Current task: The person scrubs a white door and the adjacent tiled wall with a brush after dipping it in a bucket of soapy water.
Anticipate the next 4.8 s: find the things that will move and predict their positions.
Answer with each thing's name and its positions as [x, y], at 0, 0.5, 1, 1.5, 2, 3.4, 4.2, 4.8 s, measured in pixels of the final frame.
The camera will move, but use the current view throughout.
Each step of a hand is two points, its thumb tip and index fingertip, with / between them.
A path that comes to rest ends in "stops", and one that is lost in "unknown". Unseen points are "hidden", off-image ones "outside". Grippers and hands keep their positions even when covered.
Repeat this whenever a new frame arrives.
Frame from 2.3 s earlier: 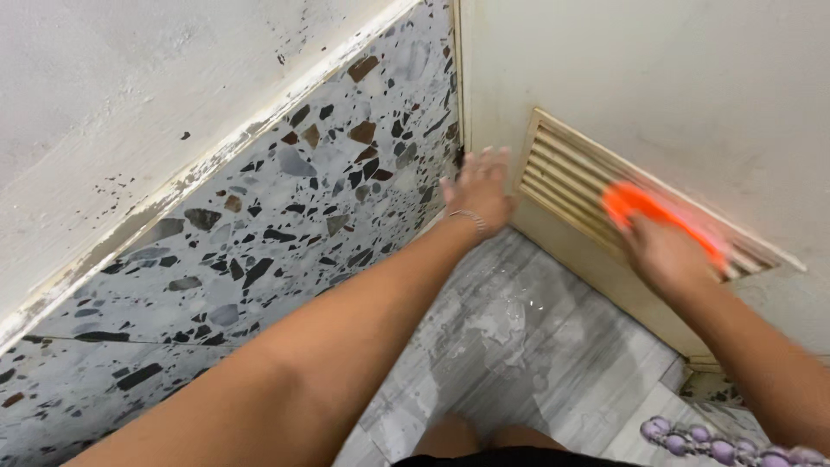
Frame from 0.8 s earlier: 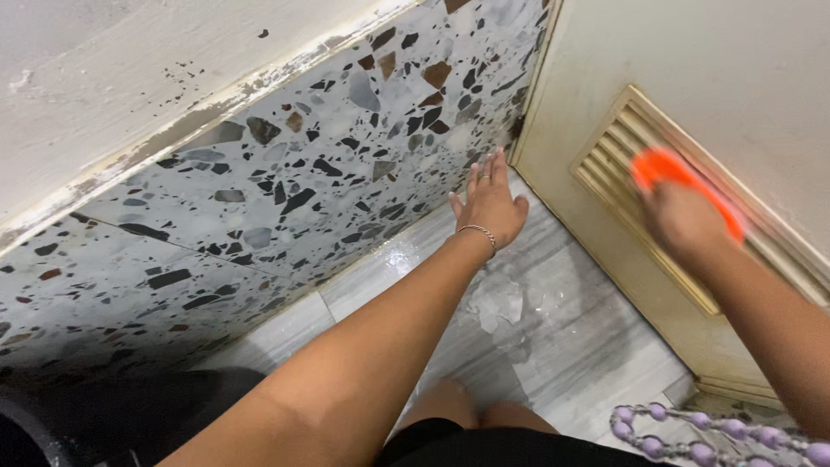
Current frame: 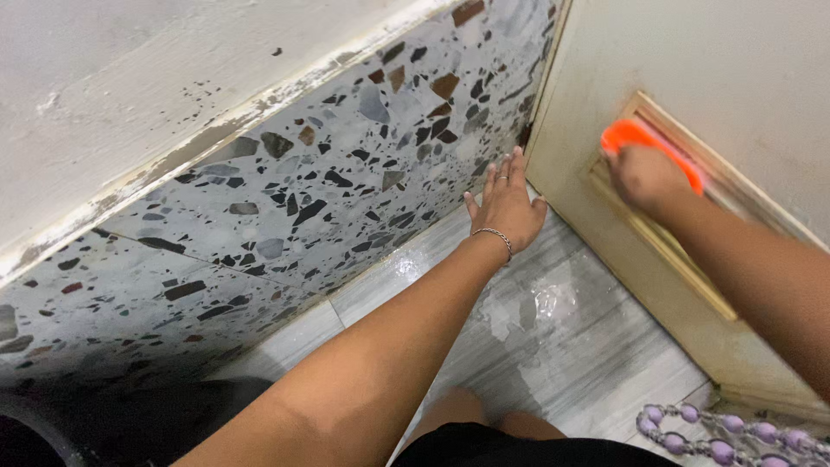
orange scrub brush: [652, 148] [701, 214] outside outside outside [697, 186] outside [821, 182]
left hand: [539, 205]/[512, 151] [534, 213]/[509, 160] [558, 211]/[531, 158] [623, 221]/[603, 166] [552, 185]/[537, 132] [558, 187]/[537, 138] [554, 192]/[531, 150] [556, 199]/[533, 153]
right hand: [611, 167]/[629, 184] [656, 220]/[670, 234] [787, 426]/[803, 421] [774, 294]/[784, 285] [787, 301]/[787, 317] [660, 196]/[668, 205] [756, 280]/[772, 264] [754, 202]/[764, 210]

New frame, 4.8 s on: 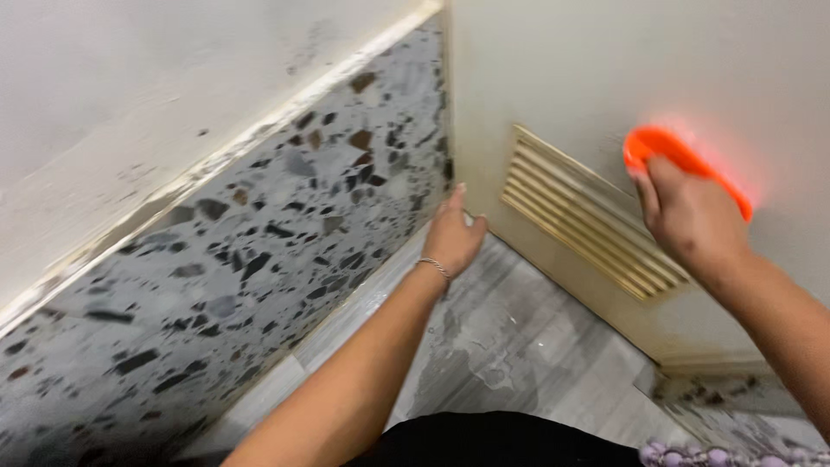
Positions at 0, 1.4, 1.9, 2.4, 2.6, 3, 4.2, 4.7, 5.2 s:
orange scrub brush: [689, 163] [720, 249] [576, 170] [540, 155] [655, 245] [542, 152] [561, 155] [620, 197] [664, 210]
left hand: [484, 215]/[460, 180] [423, 193]/[403, 151] [362, 159]/[343, 92] [338, 154]/[321, 80] [340, 157]/[316, 83] [342, 159]/[316, 83] [341, 162]/[317, 83] [368, 149]/[333, 71] [631, 213]/[628, 248]
right hand: [644, 188]/[657, 193] [662, 265]/[682, 266] [544, 186]/[556, 191] [518, 168]/[533, 174] [614, 252]/[622, 261] [520, 174]/[527, 171] [529, 166]/[539, 159] [578, 198]/[587, 197] [628, 225]/[637, 217]

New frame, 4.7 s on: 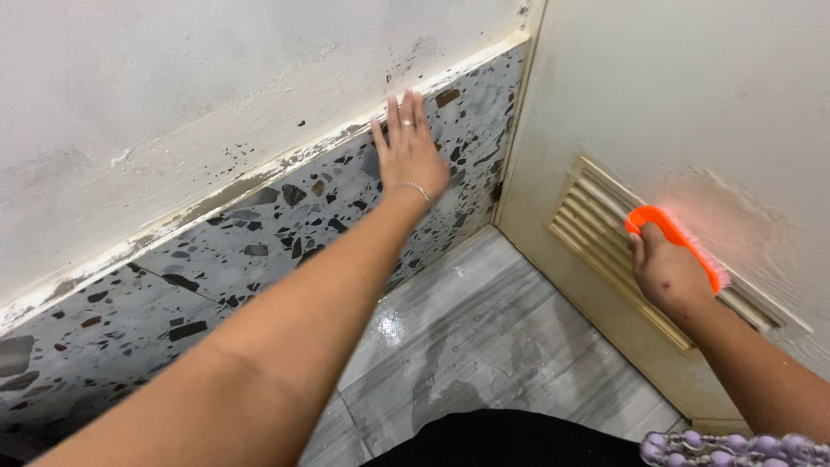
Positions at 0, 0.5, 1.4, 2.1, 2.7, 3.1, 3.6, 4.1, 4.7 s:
orange scrub brush: [677, 241] [728, 260] [812, 394] [811, 368] [812, 393] outside [803, 393] outside [808, 356]
left hand: [436, 164]/[417, 89] [691, 258]/[680, 292] [694, 284]/[665, 276] [667, 252]/[650, 261] [653, 227]/[646, 231] [660, 227]/[648, 225] [661, 228]/[652, 235] [660, 230]/[646, 237] [645, 223]/[630, 226]
right hand: [634, 237]/[641, 236] [689, 270]/[698, 263] outside [821, 361]/[812, 352] [809, 381]/[793, 383] outside outside/[828, 393] outside outside

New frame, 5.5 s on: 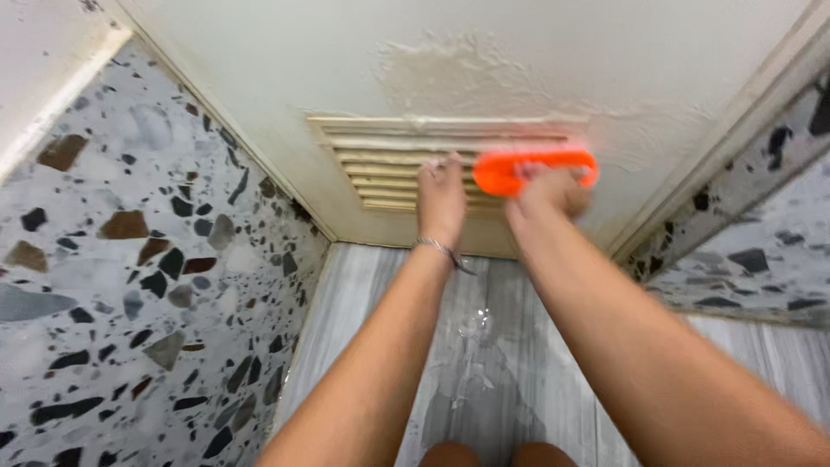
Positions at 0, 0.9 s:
orange scrub brush: [534, 169] [496, 165]
left hand: [454, 151]/[458, 163] [490, 155]/[482, 157]
right hand: [582, 159]/[559, 151] [530, 158]/[517, 156]

